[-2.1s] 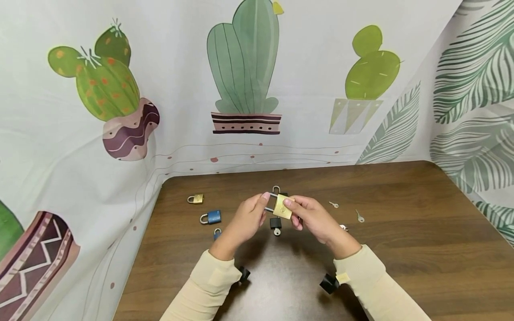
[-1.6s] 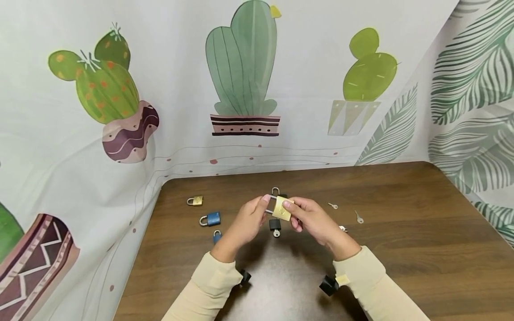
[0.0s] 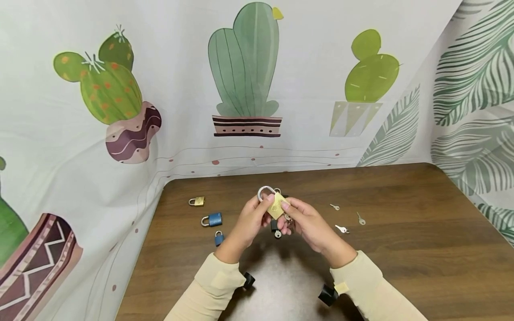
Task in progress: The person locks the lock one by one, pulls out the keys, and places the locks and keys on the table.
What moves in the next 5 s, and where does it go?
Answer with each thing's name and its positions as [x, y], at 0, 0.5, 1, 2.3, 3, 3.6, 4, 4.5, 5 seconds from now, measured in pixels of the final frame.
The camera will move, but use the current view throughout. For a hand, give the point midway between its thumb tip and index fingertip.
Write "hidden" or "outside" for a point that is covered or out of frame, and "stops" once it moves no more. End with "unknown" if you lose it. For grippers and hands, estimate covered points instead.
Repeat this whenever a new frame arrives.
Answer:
large brass padlock: [274, 203] [272, 199] [272, 199] [271, 197] [270, 196] [271, 196] [269, 195] [266, 193] [261, 191]
bunch of silver keys: [288, 219] [285, 219] hidden hidden hidden hidden hidden [284, 215] [290, 208]
left hand: [269, 201] [265, 201] [264, 200] [265, 199] [264, 199] [265, 198] [263, 196] [259, 195] [255, 192]

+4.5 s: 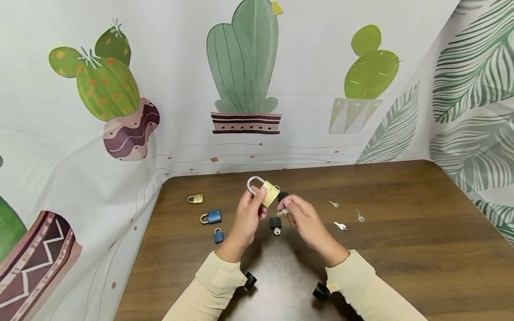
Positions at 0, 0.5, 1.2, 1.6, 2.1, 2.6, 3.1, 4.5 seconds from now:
large brass padlock: [265, 191] [261, 189] [248, 185] [233, 186] [214, 196] [199, 210] [193, 225] [196, 235]
bunch of silver keys: [284, 212] [290, 205] [295, 195] [308, 192] [322, 197] [331, 213] [328, 229] [327, 245]
left hand: [258, 192] [254, 190] [241, 185] [227, 187] [207, 197] [194, 210] [190, 223] [192, 235]
right hand: [276, 204] [282, 201] [286, 189] [303, 183] [315, 193] [324, 209] [321, 226] [317, 237]

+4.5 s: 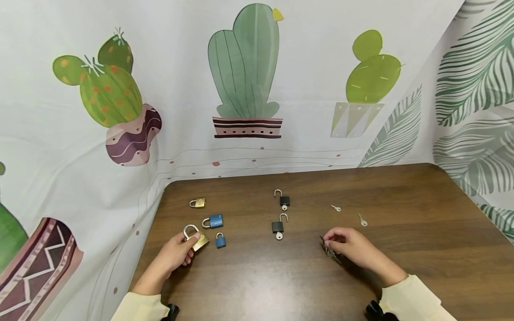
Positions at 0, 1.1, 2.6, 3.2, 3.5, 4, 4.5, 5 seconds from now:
left hand: [194, 239] [192, 241] [189, 242] [189, 241] [189, 242] [189, 243] [189, 243] [182, 232]
right hand: [319, 241] [318, 240] [294, 231] [281, 229] [276, 226] [271, 224] stops

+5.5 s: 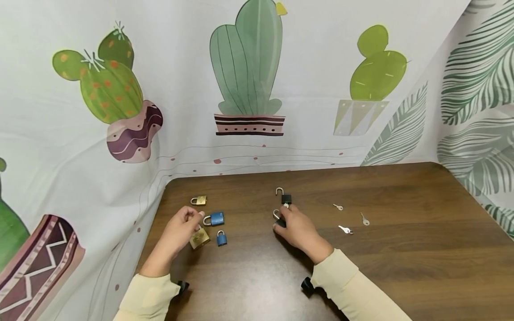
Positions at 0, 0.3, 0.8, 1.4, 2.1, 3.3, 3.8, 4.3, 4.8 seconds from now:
black padlock: [280, 220] [278, 217] [274, 211] [272, 209] [279, 209] [281, 207] [278, 210] [273, 207] [272, 204]
left hand: [197, 214] [210, 206] [238, 197] [260, 198] [264, 202] [260, 203] [261, 203] [259, 199] [258, 197]
right hand: [270, 221] [269, 219] [265, 215] [264, 209] [271, 205] [274, 206] [273, 212] [268, 211] [269, 207]

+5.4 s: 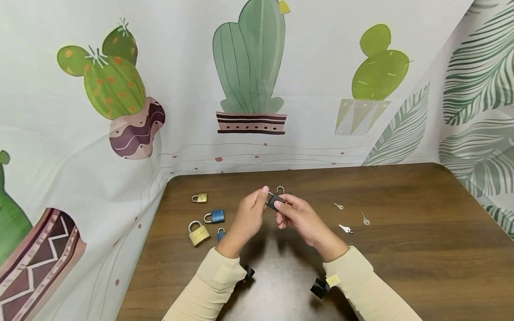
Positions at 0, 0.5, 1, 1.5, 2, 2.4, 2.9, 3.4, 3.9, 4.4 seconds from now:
black padlock: [275, 202] [276, 201] [276, 201] [275, 202] [274, 201] [271, 197] [269, 196] [269, 198] [269, 196] [263, 192]
left hand: [260, 198] [261, 198] [262, 199] [262, 199] [262, 198] [258, 195] [257, 194] [257, 194] [256, 193] [252, 190]

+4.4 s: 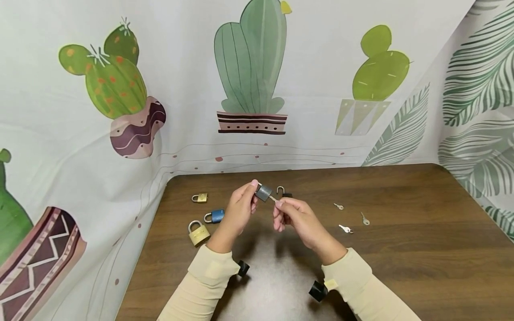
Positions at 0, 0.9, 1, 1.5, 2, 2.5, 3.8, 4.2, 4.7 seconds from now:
black padlock: [263, 192] [260, 186] [259, 186] [242, 185] [225, 186] [204, 189] [180, 203] [181, 207] [183, 210]
single silver key: [274, 200] [275, 195] [276, 194] [283, 194] [298, 195] [320, 198] [355, 226] [363, 234] [369, 241]
left hand: [252, 190] [247, 187] [246, 187] [230, 190] [213, 192] [194, 196] [171, 208] [172, 213] [177, 215]
right hand: [270, 209] [270, 205] [270, 204] [272, 201] [287, 200] [308, 203] [349, 231] [360, 236] [365, 243]

